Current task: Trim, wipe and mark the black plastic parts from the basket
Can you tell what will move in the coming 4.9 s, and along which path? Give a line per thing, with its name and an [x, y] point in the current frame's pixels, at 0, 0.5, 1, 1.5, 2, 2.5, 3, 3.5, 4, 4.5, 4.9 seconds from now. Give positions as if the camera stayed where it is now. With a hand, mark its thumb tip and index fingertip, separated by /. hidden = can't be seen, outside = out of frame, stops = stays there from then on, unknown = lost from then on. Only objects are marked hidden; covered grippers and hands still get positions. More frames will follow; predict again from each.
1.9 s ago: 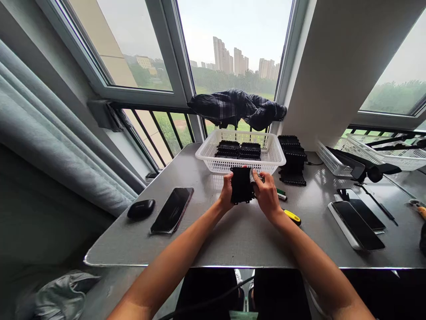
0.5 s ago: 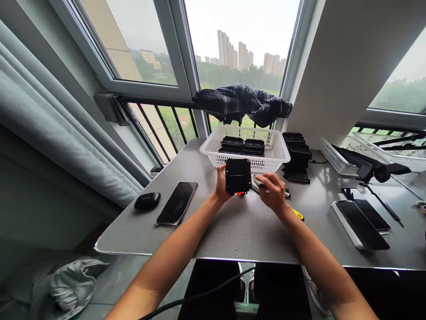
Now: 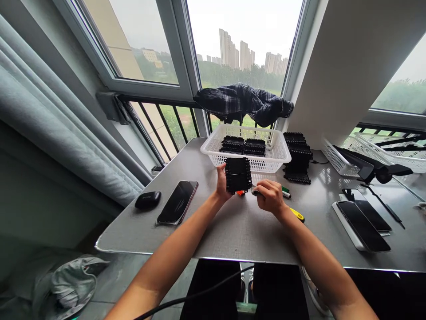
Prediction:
black ribbed plastic part: [238, 175] [246, 183] [238, 175] [245, 179] [247, 183] [243, 180] [239, 177] [240, 178] [241, 177] [246, 182] [246, 188]
small gray wiping cloth: [257, 192] [256, 176] [242, 192] [261, 179] [253, 178] [249, 184] [245, 189] [249, 181] [241, 194] [257, 178] [252, 178]
left hand: [226, 163]/[243, 164] [246, 172]/[252, 173] [232, 164]/[241, 162] [237, 167]/[249, 165] [243, 172]/[255, 167] unknown
right hand: [258, 191]/[251, 191] [260, 182]/[253, 169] [247, 194]/[239, 191] [262, 183]/[254, 174] [255, 184]/[250, 171] [249, 188]/[246, 191] [245, 194]/[242, 196] [251, 188]/[245, 184] [245, 195]/[243, 201] [260, 183]/[252, 178] [255, 184]/[249, 172]

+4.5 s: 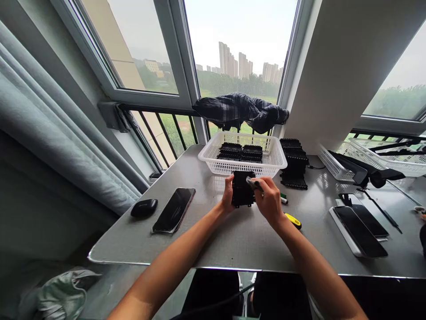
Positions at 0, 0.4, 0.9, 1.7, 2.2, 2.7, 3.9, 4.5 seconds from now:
small gray wiping cloth: [254, 184] [249, 184] [248, 188] [249, 193] [248, 186] [243, 190] [247, 187] [254, 184]
right hand: [257, 189]/[249, 184] [253, 190]/[247, 178] [251, 193]/[245, 184] [252, 194]/[247, 196] [251, 192]/[244, 183] [247, 198]/[239, 189] [245, 193]/[245, 197] [256, 188]/[252, 192]

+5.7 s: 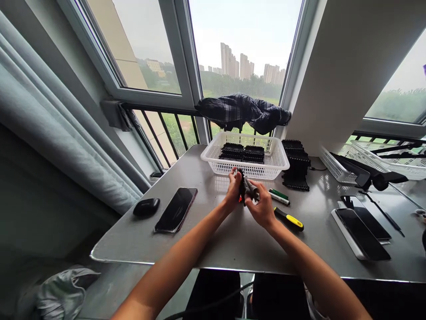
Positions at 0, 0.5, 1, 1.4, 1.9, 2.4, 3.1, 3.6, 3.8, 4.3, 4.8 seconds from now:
black ribbed plastic part: [242, 187] [244, 189] [247, 192] [243, 190] [238, 184] [246, 193] [235, 181] [248, 198] [246, 198] [239, 185] [247, 196]
small gray wiping cloth: [252, 190] [268, 182] [268, 184] [263, 186] [267, 183] [265, 182] [246, 203] [260, 184] [256, 183] [243, 193] [259, 181]
left hand: [237, 173]/[239, 168] [248, 178]/[243, 176] [249, 178]/[244, 179] [244, 175]/[238, 176] [236, 170]/[236, 172] [247, 175]/[248, 182] [227, 164]/[235, 171] [247, 175]/[249, 186] [247, 175]/[248, 188] [231, 166]/[239, 174] [242, 172]/[249, 181]
right hand: [248, 197]/[246, 181] [267, 179]/[263, 179] [261, 179]/[261, 178] [255, 184]/[256, 181] [264, 178]/[264, 176] [263, 182]/[260, 175] [248, 203]/[238, 202] [260, 185]/[255, 176] [258, 187]/[251, 178] [248, 198]/[237, 194] [260, 188]/[254, 177]

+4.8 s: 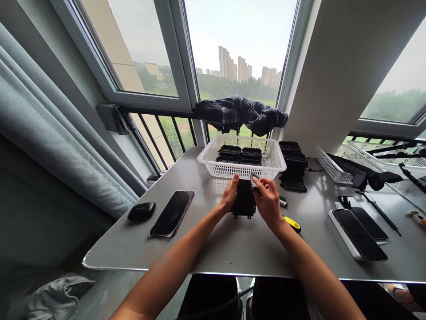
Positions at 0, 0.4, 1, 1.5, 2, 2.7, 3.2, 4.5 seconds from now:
black ribbed plastic part: [244, 198] [241, 191] [246, 201] [239, 188] [236, 182] [245, 177] [254, 186] [256, 188]
small gray wiping cloth: [256, 183] [236, 199] [251, 185] [238, 205] [255, 189] [262, 187] [278, 178] [278, 177]
left hand: [239, 174]/[246, 183] [229, 170]/[238, 178] [238, 175]/[247, 184] [227, 170]/[238, 178] [235, 174]/[234, 174] [239, 178]/[235, 165] [252, 193]/[252, 181] [258, 196]/[255, 191]
right hand: [257, 190]/[251, 178] [241, 202]/[231, 196] [254, 191]/[246, 180] [239, 209]/[233, 209] [256, 193]/[253, 189] [259, 189]/[264, 180] [275, 180]/[277, 170] [272, 176]/[274, 175]

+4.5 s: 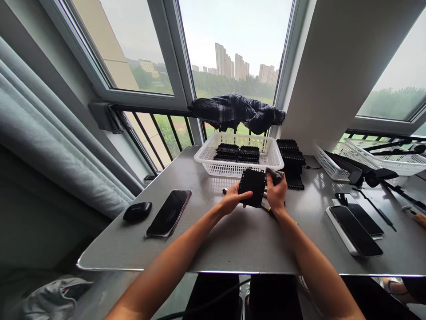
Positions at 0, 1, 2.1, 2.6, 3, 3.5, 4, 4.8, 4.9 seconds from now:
black ribbed plastic part: [252, 188] [244, 185] [244, 181] [242, 184] [247, 187] [246, 188] [240, 182] [239, 181] [243, 181]
small gray wiping cloth: [274, 176] [274, 176] [264, 182] [265, 182] [264, 180] [250, 186] [246, 196] [240, 221] [240, 221]
left hand: [254, 195]/[252, 190] [242, 188]/[240, 188] [230, 172]/[236, 168] [232, 175]/[248, 178] [239, 180]/[253, 183] [237, 179]/[254, 190] [226, 173]/[245, 176] stops
right hand: [268, 174]/[271, 173] [269, 173]/[268, 174] [255, 182]/[257, 180] [259, 179]/[260, 179] [260, 179]/[259, 182] [244, 191]/[250, 198] [245, 201]/[249, 207] [252, 184]/[250, 183] [252, 186]/[251, 185]

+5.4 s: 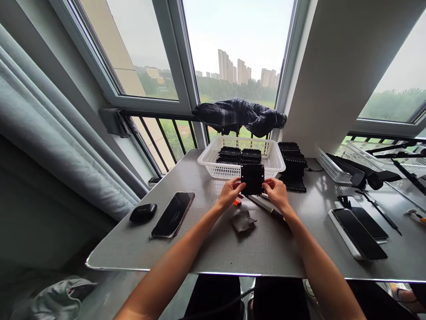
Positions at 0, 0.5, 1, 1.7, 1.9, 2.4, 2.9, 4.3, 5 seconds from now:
white marker pen: hidden [272, 198] [270, 200] [276, 173] [281, 170] [282, 178] [270, 181] [271, 189] [273, 182]
right hand: [263, 183]/[262, 184] [265, 193]/[271, 196] [270, 201]/[273, 200] [275, 177]/[274, 170] [282, 175]/[276, 167] [270, 179]/[269, 177] [257, 185]/[259, 190] [260, 188]/[261, 188] [266, 182]/[264, 175]

